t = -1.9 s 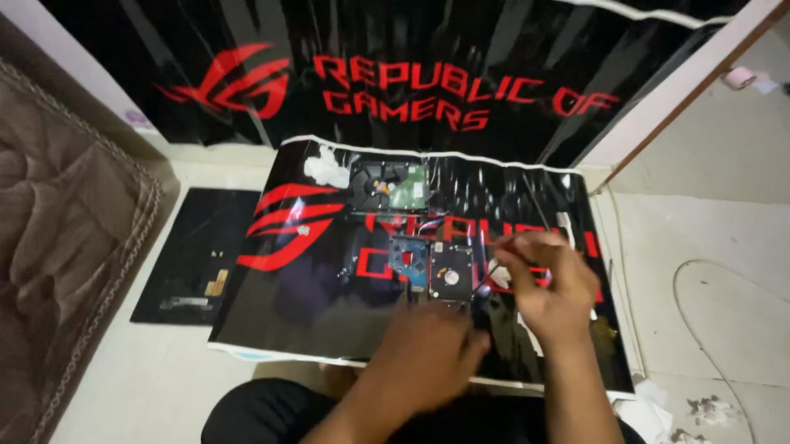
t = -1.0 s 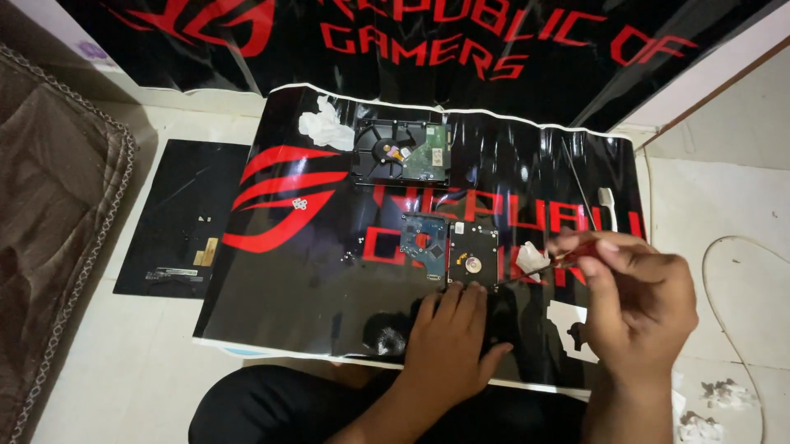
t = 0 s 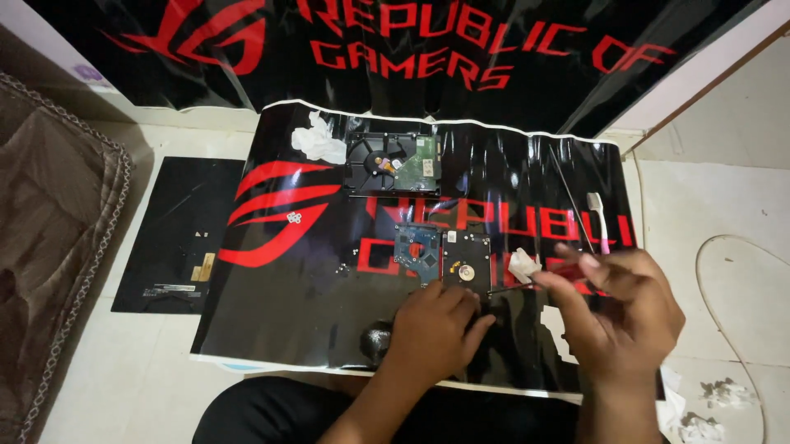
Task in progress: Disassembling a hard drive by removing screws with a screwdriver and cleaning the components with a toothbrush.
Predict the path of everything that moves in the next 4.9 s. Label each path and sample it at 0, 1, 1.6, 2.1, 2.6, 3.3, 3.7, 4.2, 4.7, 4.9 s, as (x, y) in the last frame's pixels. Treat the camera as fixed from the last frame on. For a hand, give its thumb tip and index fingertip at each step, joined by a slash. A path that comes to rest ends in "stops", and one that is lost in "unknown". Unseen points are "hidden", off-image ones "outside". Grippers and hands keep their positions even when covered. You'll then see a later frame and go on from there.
red-handled screwdriver: (546, 279) (540, 269) (547, 274) (541, 273) (529, 272) (546, 259) stops
left hand: (488, 317)/(475, 301) (491, 318)/(475, 295) (489, 318)/(473, 298) (489, 319)/(475, 298) (599, 439)/outside outside outside/(658, 408) (660, 417)/(659, 434) (660, 399)/(662, 431) (670, 415)/(670, 442)
right hand: (537, 275)/(593, 272) (547, 278)/(587, 256) (549, 282)/(598, 256) (548, 261)/(607, 267) (539, 260)/(582, 246) (539, 270)/(570, 233) (533, 275)/(560, 237) (537, 277)/(572, 235) (544, 267)/(582, 238) (546, 265)/(585, 237)

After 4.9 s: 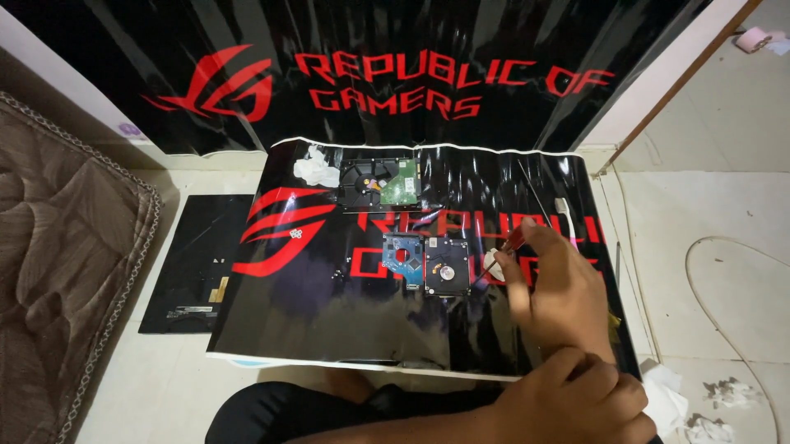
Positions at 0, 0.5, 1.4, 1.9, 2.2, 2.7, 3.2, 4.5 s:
red-handled screwdriver: (505, 250) (507, 250) (508, 251) (508, 246) (511, 258) (508, 256) (521, 227) (508, 216)
left hand: (624, 385)/(622, 406) (628, 386)/(625, 403) (632, 415)/(623, 375) unknown
right hand: (503, 258)/(532, 232) (507, 256)/(536, 232) (507, 260)/(536, 231) (512, 255)/(537, 225) (516, 259)/(538, 240) (516, 261)/(539, 248) (535, 225)/(570, 210) (524, 208)/(549, 198)

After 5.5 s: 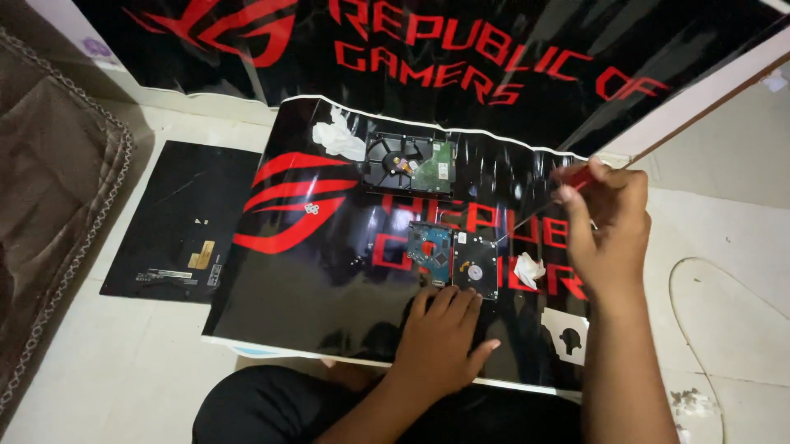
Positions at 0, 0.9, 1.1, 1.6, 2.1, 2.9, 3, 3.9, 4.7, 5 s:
red-handled screwdriver: (548, 202) (554, 206) (556, 217) (532, 221) (527, 223) (495, 181) (495, 179) (490, 180) (502, 210) (505, 210)
right hand: (565, 190)/(596, 177) (564, 197)/(605, 180) (584, 210)/(629, 200) (551, 220)/(591, 216) (545, 223)/(584, 218) (507, 167)/(527, 153) (503, 163)/(527, 154) (500, 177)/(517, 162) (515, 217)/(541, 199) (516, 214)/(550, 198)

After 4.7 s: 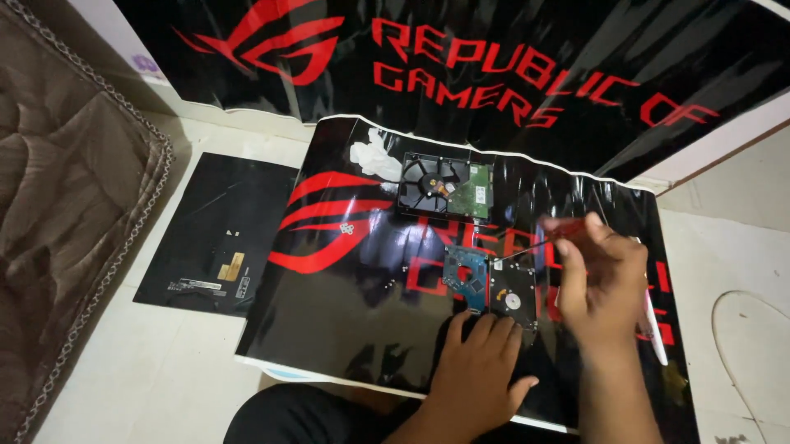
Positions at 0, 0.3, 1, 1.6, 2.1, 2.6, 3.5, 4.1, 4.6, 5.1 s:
red-handled screwdriver: (548, 241) (552, 242) (568, 256) (580, 309) (581, 308) (567, 304) (558, 309) (553, 303) (558, 302) (569, 302)
right hand: (561, 249)/(592, 233) (563, 246)/(603, 234) (587, 253)/(644, 252) (598, 309)/(658, 321) (596, 308)/(655, 319) (575, 311)/(626, 309) (544, 322)/(595, 304) (550, 308)/(596, 296) (564, 314)/(613, 296) (570, 305)/(618, 298)

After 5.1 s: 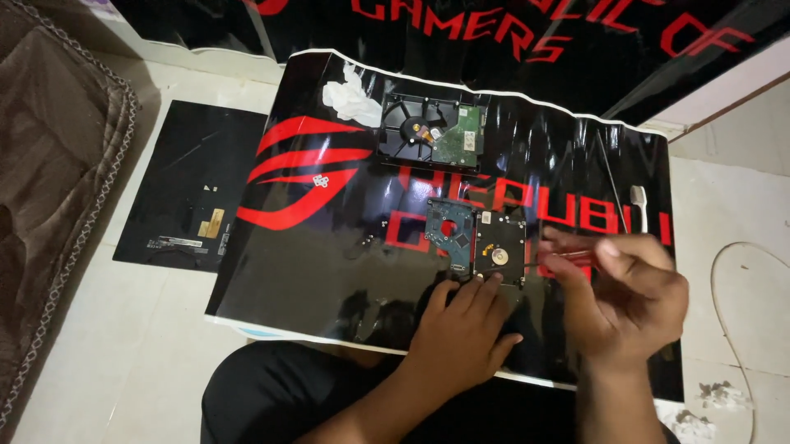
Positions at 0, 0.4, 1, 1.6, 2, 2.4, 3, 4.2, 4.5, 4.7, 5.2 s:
red-handled screwdriver: (555, 258) (552, 253) (558, 256) (559, 260) (645, 238) (631, 246) (612, 243) (601, 237) (612, 247) (606, 255) (595, 257)
right hand: (556, 260)/(610, 253) (551, 261)/(607, 235) (548, 263)/(613, 245) (557, 262)/(621, 255) (703, 233)/(767, 228) (680, 237)/(754, 228) (655, 231)/(717, 228) (617, 233)/(685, 233) (635, 234)/(712, 239) (626, 244)/(704, 251) (608, 246)/(687, 255)

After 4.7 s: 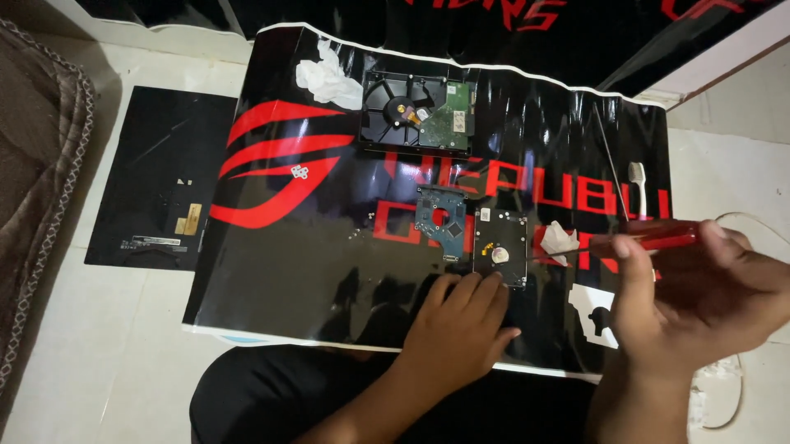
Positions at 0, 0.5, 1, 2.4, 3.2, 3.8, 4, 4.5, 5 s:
red-handled screwdriver: (611, 245) (599, 248) (597, 248) (587, 254) (578, 236) (588, 252) (573, 243) (568, 230) (554, 205)
right hand: (633, 233)/(724, 243) (612, 235)/(703, 247) (612, 235)/(699, 246) (605, 252)/(684, 270) (583, 243)/(647, 217) (595, 249)/(689, 237) (581, 245)/(669, 234) (573, 234)/(650, 222) (549, 217)/(614, 178)

